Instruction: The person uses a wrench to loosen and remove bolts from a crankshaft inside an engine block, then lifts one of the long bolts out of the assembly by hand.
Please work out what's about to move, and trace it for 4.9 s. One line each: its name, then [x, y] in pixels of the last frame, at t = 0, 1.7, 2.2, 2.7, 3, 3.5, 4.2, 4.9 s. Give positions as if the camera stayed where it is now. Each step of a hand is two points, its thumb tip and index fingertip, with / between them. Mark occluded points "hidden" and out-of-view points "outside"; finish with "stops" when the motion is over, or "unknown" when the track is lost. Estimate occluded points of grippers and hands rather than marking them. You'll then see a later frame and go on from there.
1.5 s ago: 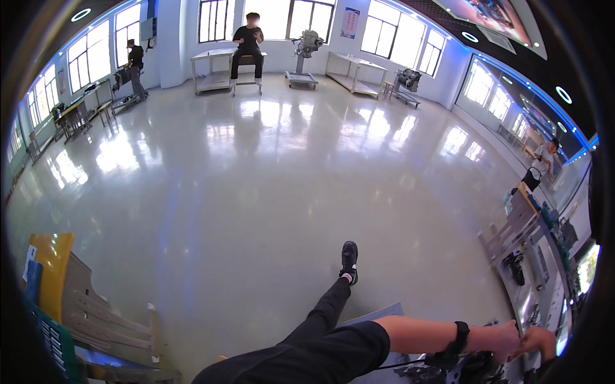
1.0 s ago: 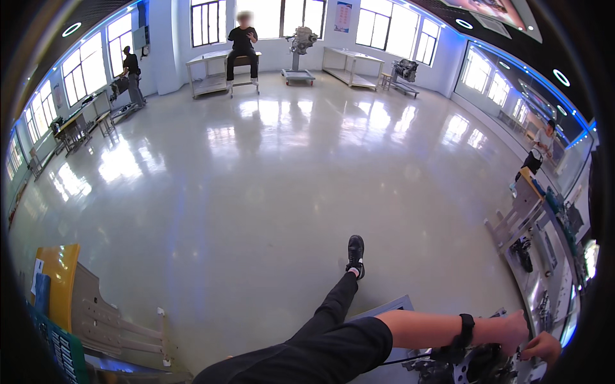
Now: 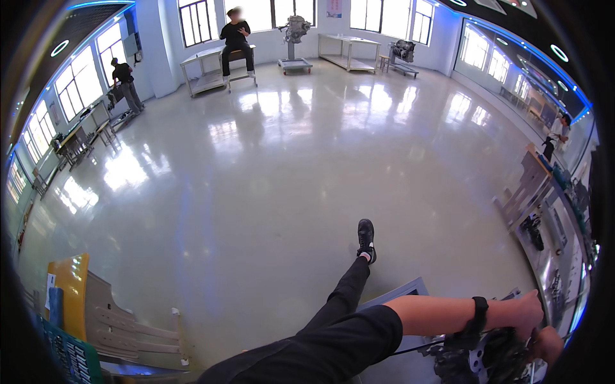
right hand: [537, 321]/[531, 345] [538, 334]/[540, 337] [536, 335]/[533, 343] [532, 333]/[531, 341] [533, 330]/[531, 343] [536, 329]/[539, 322] [541, 321]/[544, 314] [532, 324]/[534, 337]

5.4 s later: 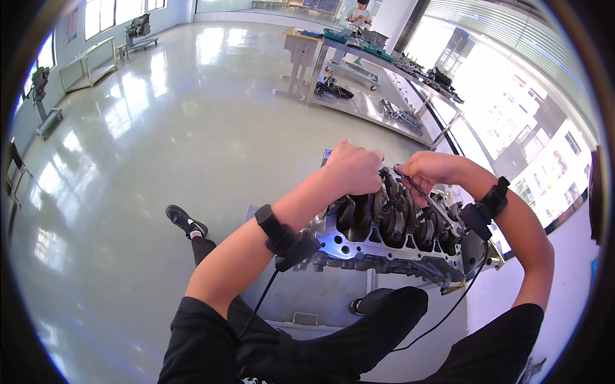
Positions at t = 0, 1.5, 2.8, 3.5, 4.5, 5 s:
silver combination wrench: [426, 197] hidden [404, 189] [330, 285] [334, 297] [333, 296]
long dark bolt: hidden hidden hidden [361, 161] [374, 168] [368, 166]
left hand: [369, 177]/[373, 163] [373, 179]/[365, 178] [373, 180]/[383, 165] [355, 175]/[364, 157] [371, 166]/[368, 158] [370, 172]/[358, 159]
right hand: [399, 167]/[411, 187] [379, 170]/[365, 155] [427, 184]/[421, 182] [321, 296]/[319, 293] [328, 304]/[324, 302] [326, 303]/[322, 301]

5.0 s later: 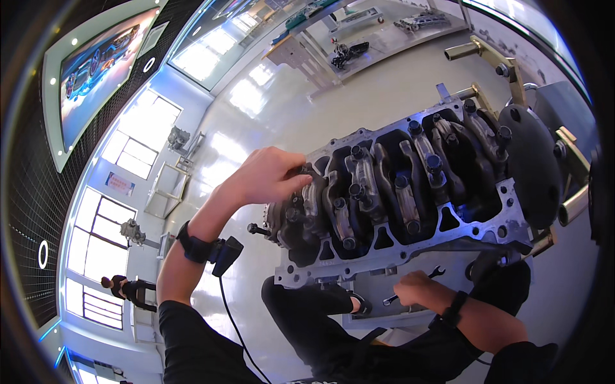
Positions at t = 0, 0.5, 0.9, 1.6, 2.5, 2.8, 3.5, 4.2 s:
left hand: [310, 176]/[293, 173] [308, 169]/[289, 172] [311, 167]/[295, 172] [305, 180]/[292, 178] [311, 165]/[288, 175] stops

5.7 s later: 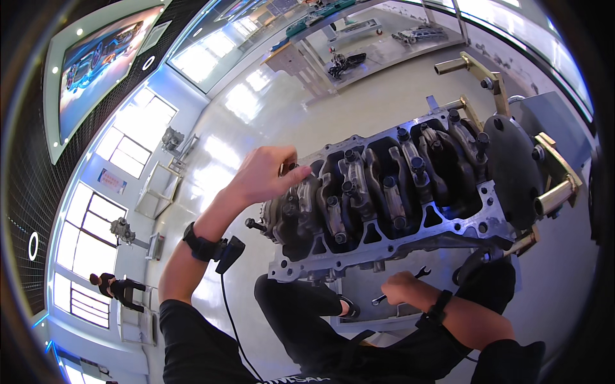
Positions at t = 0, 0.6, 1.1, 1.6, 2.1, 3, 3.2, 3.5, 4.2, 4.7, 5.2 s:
left hand: [309, 162]/[280, 172] [308, 161]/[284, 171] [307, 157]/[281, 171] [307, 162]/[283, 170] [303, 159]/[279, 170] [292, 160]/[277, 167] stops

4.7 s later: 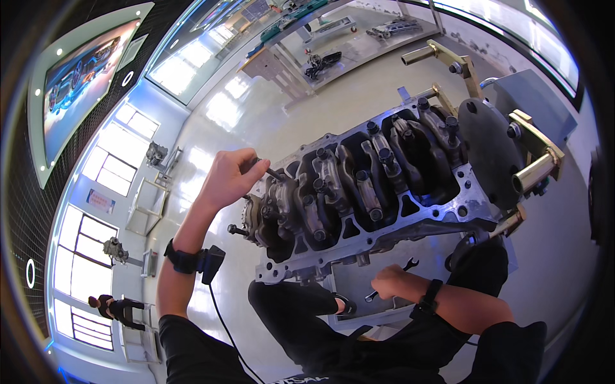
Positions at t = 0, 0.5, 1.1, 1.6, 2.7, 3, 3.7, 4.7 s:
long dark bolt: [270, 172] [269, 171] [268, 173] [252, 150] [261, 165] [253, 151] [252, 158] [262, 166]
left hand: [269, 165]/[250, 174] [270, 165]/[255, 172] [261, 160]/[247, 170] [230, 142]/[232, 158] [250, 153]/[250, 154] [225, 138]/[241, 126] [230, 148]/[242, 134] [237, 155]/[252, 144]

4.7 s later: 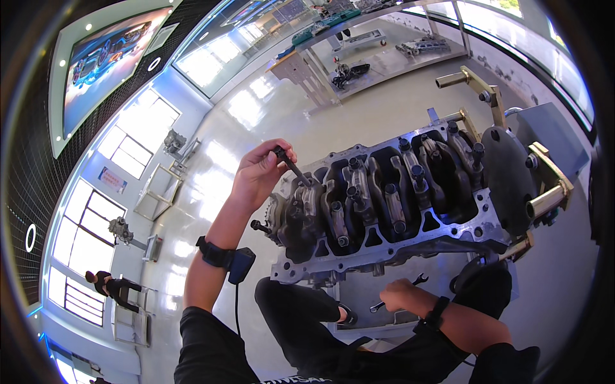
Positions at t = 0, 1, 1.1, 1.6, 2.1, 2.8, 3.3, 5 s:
silver combination wrench: [400, 294] [399, 294] [399, 294] [400, 296] [401, 295] [400, 295] [400, 295] [387, 306]
long dark bolt: [293, 167] [297, 168] [297, 168] [304, 177] [305, 176] [298, 171] [305, 176] [273, 219]
left hand: [271, 153]/[286, 145] [281, 160]/[292, 151] [283, 161]/[295, 153] [297, 177]/[308, 169] [297, 175]/[308, 171] [286, 160]/[297, 155] [298, 175]/[308, 166] [242, 175]/[263, 186]

